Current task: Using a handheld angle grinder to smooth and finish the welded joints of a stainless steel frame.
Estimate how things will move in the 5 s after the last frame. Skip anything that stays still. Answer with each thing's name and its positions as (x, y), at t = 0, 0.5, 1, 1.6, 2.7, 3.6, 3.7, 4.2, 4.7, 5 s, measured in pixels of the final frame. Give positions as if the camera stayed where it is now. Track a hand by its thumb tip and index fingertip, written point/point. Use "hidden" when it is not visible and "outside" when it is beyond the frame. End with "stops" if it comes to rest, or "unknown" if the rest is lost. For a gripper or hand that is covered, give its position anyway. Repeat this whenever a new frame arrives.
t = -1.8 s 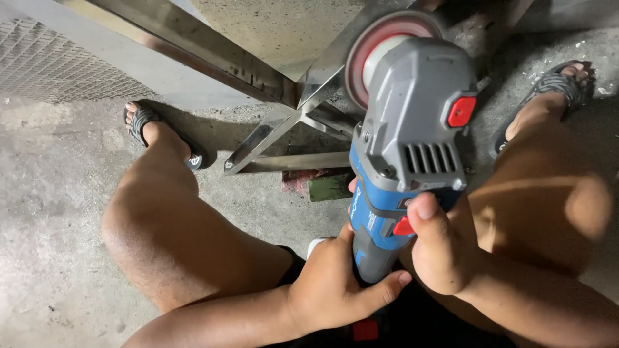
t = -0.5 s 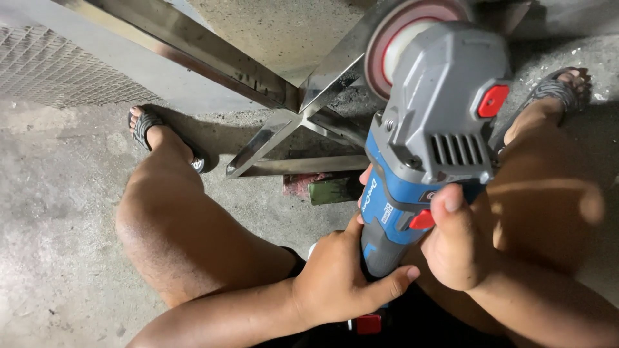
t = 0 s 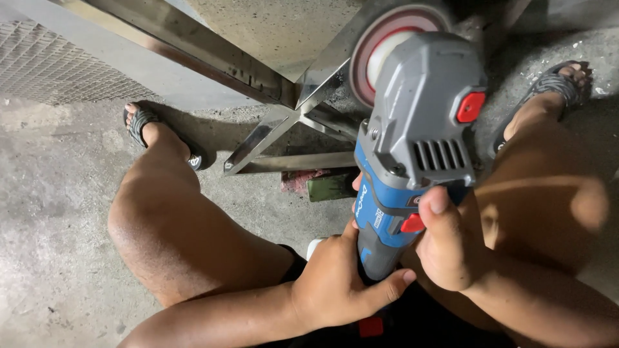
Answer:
blue and gray cordless angle grinder: (406, 177) (427, 167) (396, 177) (410, 173) (436, 165) (428, 164) (414, 168) (390, 172) (394, 172) (388, 174)
left hand: (401, 282)/(378, 226) (408, 276)/(374, 224) (401, 282)/(382, 233) (403, 275)/(373, 228) (416, 268)/(385, 216) (415, 269)/(384, 218) (411, 272)/(389, 216) (400, 277)/(382, 230) (400, 278)/(380, 223) (401, 281)/(382, 232)
right hand: (432, 195)/(392, 150) (480, 179)/(404, 142) (431, 188)/(391, 150) (450, 186)/(398, 142) (495, 177)/(418, 129) (476, 173)/(417, 132) (460, 177)/(405, 138) (425, 180)/(387, 145) (434, 179)/(387, 144) (420, 178)/(378, 155)

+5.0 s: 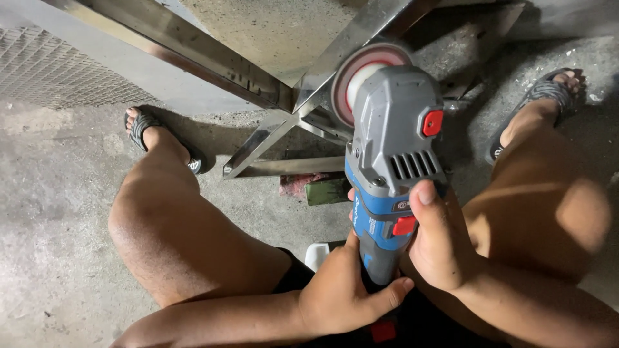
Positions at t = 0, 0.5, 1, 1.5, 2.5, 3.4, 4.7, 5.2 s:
blue and gray cordless angle grinder: (389, 182) (398, 181) (378, 186) (381, 184) (385, 180) (413, 176) (470, 201) (472, 195)
left hand: (401, 290)/(382, 240) (400, 285)/(376, 228) (387, 290)/(370, 238) (387, 286)/(362, 244) (388, 279)/(364, 237) (391, 273)/(374, 229) unknown
right hand: (421, 187)/(379, 163) (439, 184)/(386, 152) (407, 193)/(368, 163) (414, 190)/(364, 166) (414, 187)/(370, 159) (370, 210)/(374, 192) (452, 200)/(443, 194) (458, 205)/(458, 175)

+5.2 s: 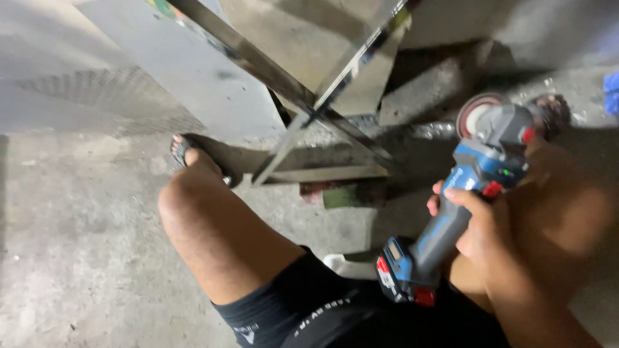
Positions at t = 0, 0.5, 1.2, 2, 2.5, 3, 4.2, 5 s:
blue and gray cordless angle grinder: (466, 188) (492, 186) (479, 194) (456, 188) (453, 188) (452, 188) (458, 189) (458, 187)
green polishing compound bar: (346, 196) (346, 196) (347, 194) (400, 160) (408, 161) (408, 163) (359, 191) (341, 193)
right hand: (454, 195)/(454, 173) (487, 193)/(477, 168) (473, 203)/(454, 185) (435, 192)/(441, 195) (431, 191)/(438, 191) (429, 192)/(437, 192) (436, 193)/(445, 194) (446, 200)/(437, 198)

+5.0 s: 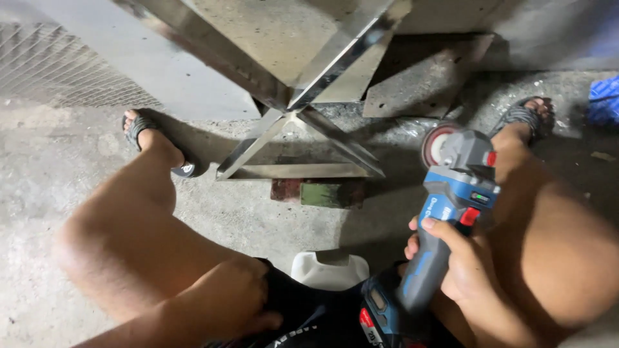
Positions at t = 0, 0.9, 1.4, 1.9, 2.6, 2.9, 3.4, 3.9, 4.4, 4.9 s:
blue and gray cordless angle grinder: (447, 211) (376, 218) (357, 206) (353, 200) (347, 202) (348, 199) (346, 198) (358, 195) (351, 196) (365, 193)
left hand: (276, 321)/(248, 305) (369, 285)/(367, 239) (369, 279)/(363, 237) (365, 274)/(361, 237) (367, 276)/(363, 240) (366, 273)/(361, 234) (367, 274)/(365, 236) (373, 270)/(364, 226) (370, 273)/(363, 233) (372, 268)/(365, 221)
right hand: (432, 225)/(422, 218) (340, 242)/(349, 192) (327, 231)/(330, 199) (322, 224)/(328, 196) (320, 227)/(322, 205) (321, 224)/(323, 201) (320, 224)/(321, 202) (329, 219)/(334, 184) (323, 222)/(326, 192) (338, 220)/(346, 178)

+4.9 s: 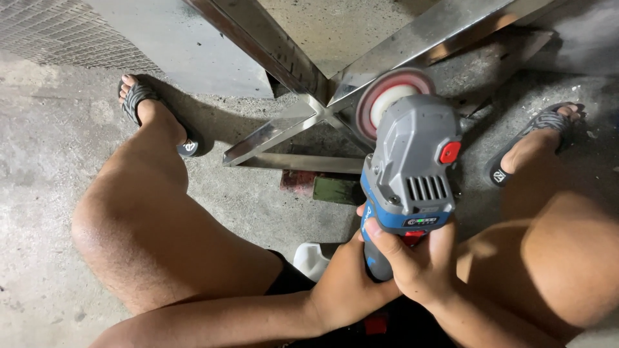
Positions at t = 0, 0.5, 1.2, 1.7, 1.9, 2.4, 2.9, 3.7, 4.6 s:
blue and gray cordless angle grinder: (404, 202) (397, 200) (380, 201) (382, 202) (373, 200) (372, 198) (363, 197) (361, 195) (383, 196)
left hand: (404, 283)/(396, 230) (402, 282)/(392, 233) (400, 281)/(389, 241) (402, 283)/(393, 239) (398, 282)/(389, 239) (398, 278)/(392, 237) (394, 275)/(385, 233) (391, 272)/(387, 233) (401, 271)/(392, 230)
right hand: (375, 231)/(387, 185) (370, 229)/(382, 185) (359, 230)/(361, 209) (360, 231)/(364, 207) (352, 229)/(355, 216) (352, 227)/(355, 207) (344, 227)/(360, 189) (343, 226)/(348, 202) (359, 223)/(362, 193)

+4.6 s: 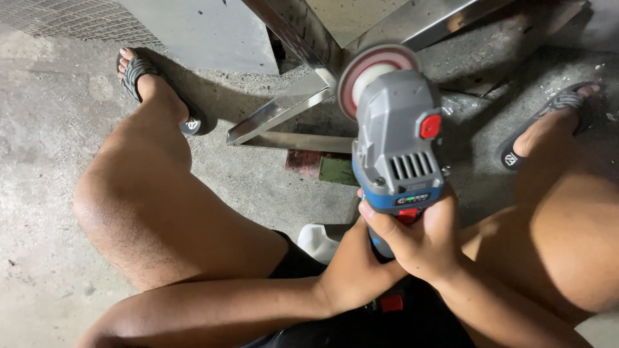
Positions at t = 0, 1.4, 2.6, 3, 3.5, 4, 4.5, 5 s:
blue and gray cordless angle grinder: (395, 182) (414, 181) (441, 180) (433, 181) (444, 179) (434, 181) (427, 182) (399, 182)
left hand: (412, 261)/(403, 218) (416, 264)/(405, 215) (414, 264)/(398, 219) (411, 267)/(396, 225) stops
right hand: (369, 211)/(373, 179) (385, 212)/(398, 165) (491, 205)/(428, 146) (473, 199)/(430, 149) (492, 199)/(446, 139) (488, 201)/(420, 154) (474, 201)/(425, 150) (435, 192)/(387, 169)

